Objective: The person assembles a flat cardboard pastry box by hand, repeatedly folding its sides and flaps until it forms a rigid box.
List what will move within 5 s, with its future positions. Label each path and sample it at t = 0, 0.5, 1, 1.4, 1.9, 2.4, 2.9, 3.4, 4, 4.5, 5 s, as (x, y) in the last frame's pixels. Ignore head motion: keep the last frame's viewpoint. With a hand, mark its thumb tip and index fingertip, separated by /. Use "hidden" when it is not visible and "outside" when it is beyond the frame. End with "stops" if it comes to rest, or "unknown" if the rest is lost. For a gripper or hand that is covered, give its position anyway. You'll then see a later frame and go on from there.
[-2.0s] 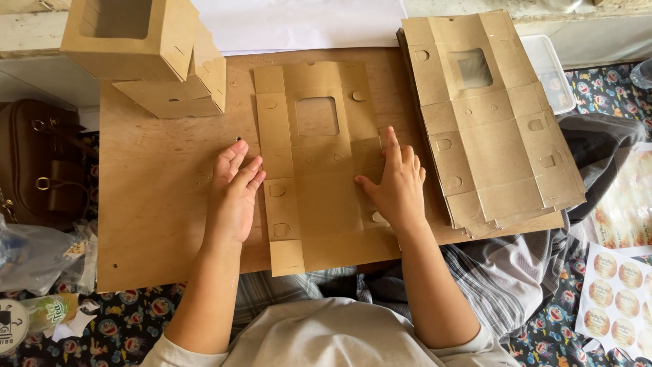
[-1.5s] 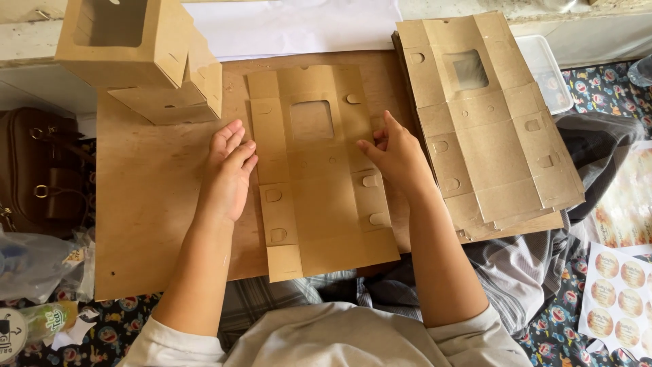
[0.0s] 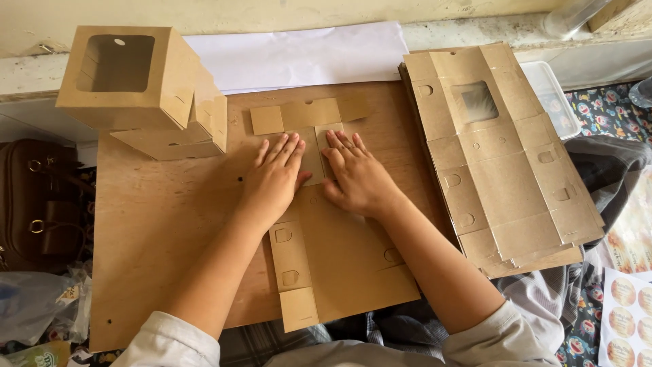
left hand: (312, 174)/(303, 144) (305, 183)/(301, 144) (308, 180)/(300, 138) (304, 175)/(292, 142) (303, 179)/(291, 140) (307, 172)/(292, 139) (298, 150)/(290, 142) (295, 140)/(288, 121) (292, 149)/(289, 146) (282, 146)/(256, 109) (283, 147)/(260, 109)
right hand: (322, 186)/(326, 149) (352, 168)/(326, 152) (346, 172)/(329, 138) (343, 172)/(336, 134) (348, 178)/(336, 136) (345, 179)/(336, 135) (337, 150)/(337, 135) (340, 134)/(340, 127) (354, 139)/(350, 129) (361, 146)/(380, 99) (360, 148)/(379, 87)

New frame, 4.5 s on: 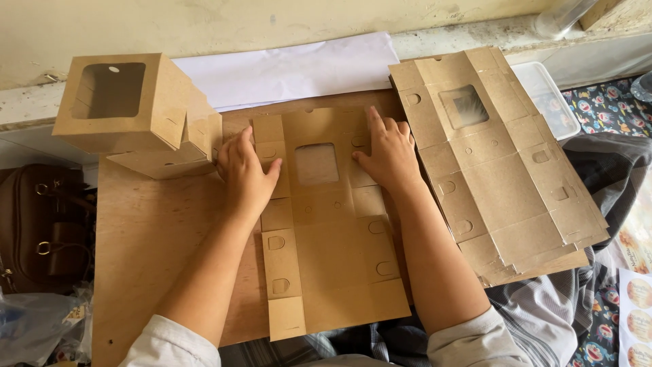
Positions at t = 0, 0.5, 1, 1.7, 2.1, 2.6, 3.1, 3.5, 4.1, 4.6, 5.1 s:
brown cardboard pastry box blank with window: (324, 212) (325, 216) (329, 225) (330, 239) (338, 246) stops
left hand: (278, 163)/(251, 128) (279, 163)/(255, 128) (278, 154)/(255, 124) (273, 166)/(264, 131) (292, 178)/(305, 150) (301, 186)/(307, 176) (300, 186)/(308, 178) (298, 179)/(303, 174) (299, 165)/(294, 142) (300, 168)/(295, 143) (301, 168)/(304, 147)
right hand: (357, 159)/(373, 111) (356, 161)/(371, 100) (369, 150)/(384, 106) (358, 157)/(380, 123) (352, 161)/(369, 129) (355, 148)/(373, 131) (348, 157)/(341, 145) (342, 162)/(338, 155) (349, 166)/(344, 155) (336, 175)/(341, 152) (333, 174)/(340, 154)

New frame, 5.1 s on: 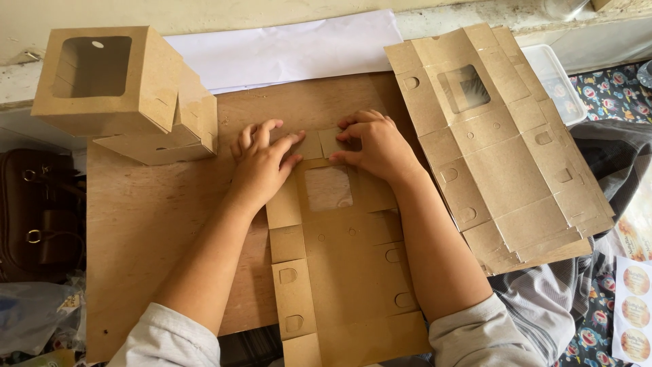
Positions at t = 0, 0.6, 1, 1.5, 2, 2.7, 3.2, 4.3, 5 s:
brown cardboard pastry box blank with window: (336, 238) (335, 240) (335, 242) (329, 249) (333, 252) (331, 257) (331, 257) (331, 248) (328, 254)
left hand: (300, 155)/(303, 134) (301, 163)/(297, 132) (299, 175)/(303, 166) (306, 173)/(310, 177) (326, 209)/(323, 173) (318, 213)/(321, 172) (315, 209)/(319, 174) (327, 204)/(318, 170) (315, 193)/(317, 175)
right hand: (333, 162)/(341, 141) (341, 164)/(335, 130) (348, 168)/(345, 159) (351, 204)/(348, 174) (350, 192)/(348, 186) (332, 199)/(327, 165) (355, 207)/(340, 174) (344, 197)/(352, 176) (359, 172)/(374, 167)

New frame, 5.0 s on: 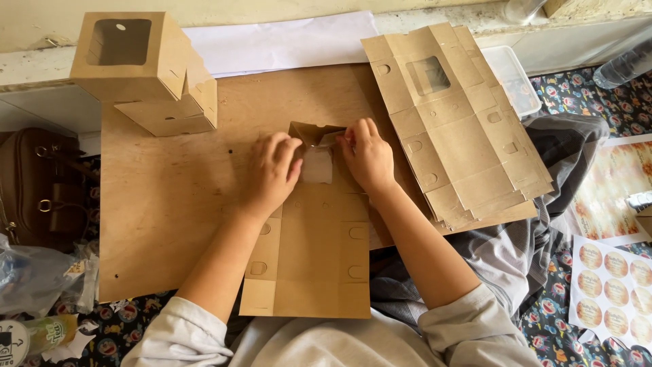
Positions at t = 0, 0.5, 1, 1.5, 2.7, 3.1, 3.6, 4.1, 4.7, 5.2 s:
brown cardboard pastry box blank with window: (312, 214) (315, 211) (313, 196) (314, 194) (316, 188) (314, 178) (314, 176) (316, 180) (315, 179) (310, 179)
left hand: (300, 159)/(302, 140) (284, 129)/(293, 109) (281, 131)/(275, 115) (255, 181)/(240, 160) (292, 275)/(286, 218) (269, 245)/(270, 199) (283, 229)/(264, 222) (309, 271)/(277, 238) (328, 272)/(308, 257) (314, 247)/(320, 238)
right hand: (339, 141)/(351, 137) (352, 132)/(367, 102) (334, 143)/(338, 122) (378, 223)/(385, 188) (364, 286)/(352, 227) (356, 245)/(345, 227) (347, 242)/(352, 237) (332, 238)/(343, 241) (337, 252)/(343, 252) (341, 249)/(333, 238)

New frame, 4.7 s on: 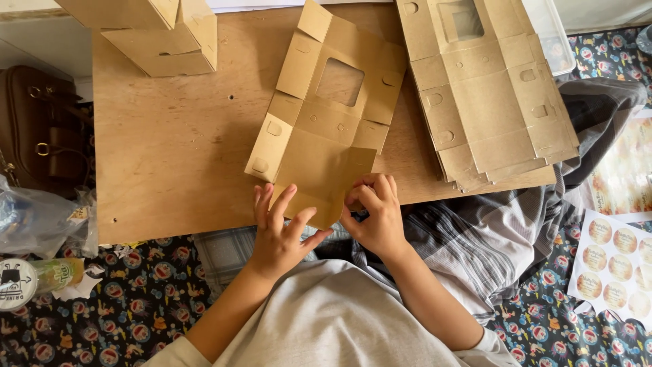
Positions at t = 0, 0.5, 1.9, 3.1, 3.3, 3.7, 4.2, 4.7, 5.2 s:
brown cardboard pastry box blank with window: (325, 127) (320, 126) (318, 119) stops
left hand: (332, 225)/(314, 208) (321, 197)/(327, 189) (328, 190)/(319, 185) stops
right hand: (344, 205)/(350, 204) (348, 201)/(341, 189) (330, 187)/(358, 150) (330, 186)/(358, 149) (330, 188)/(353, 153) (331, 189)/(355, 153) (335, 186)/(355, 154) (335, 183)/(356, 149) (333, 182)/(348, 166)

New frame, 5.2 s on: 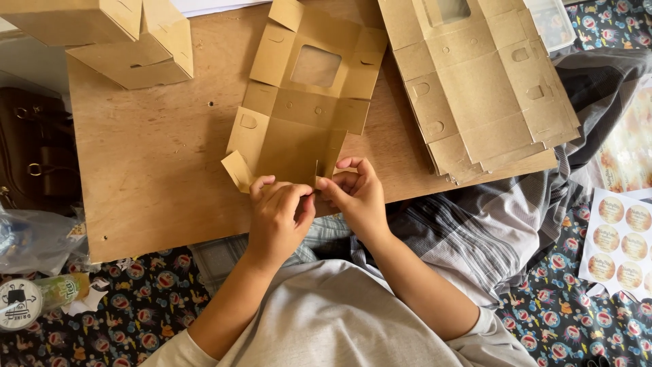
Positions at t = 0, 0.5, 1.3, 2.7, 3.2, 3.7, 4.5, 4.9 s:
brown cardboard pastry box blank with window: (303, 114) (304, 115) (303, 118) (306, 120) (317, 119) (310, 118) (312, 111) (308, 116)
left hand: (312, 193)/(310, 192) (313, 192)/(315, 185) (318, 195)/(317, 186) (297, 192)/(291, 196) (288, 193)/(287, 194) (301, 183)/(306, 159) (305, 176)/(314, 175) (306, 175)/(308, 173)
right hand: (322, 183)/(338, 165) (331, 183)/(337, 168) (324, 185)/(334, 167) (287, 189)/(301, 187) (304, 195)/(314, 179) (351, 159)/(347, 150) (317, 157)/(323, 153) (325, 155)/(323, 149)

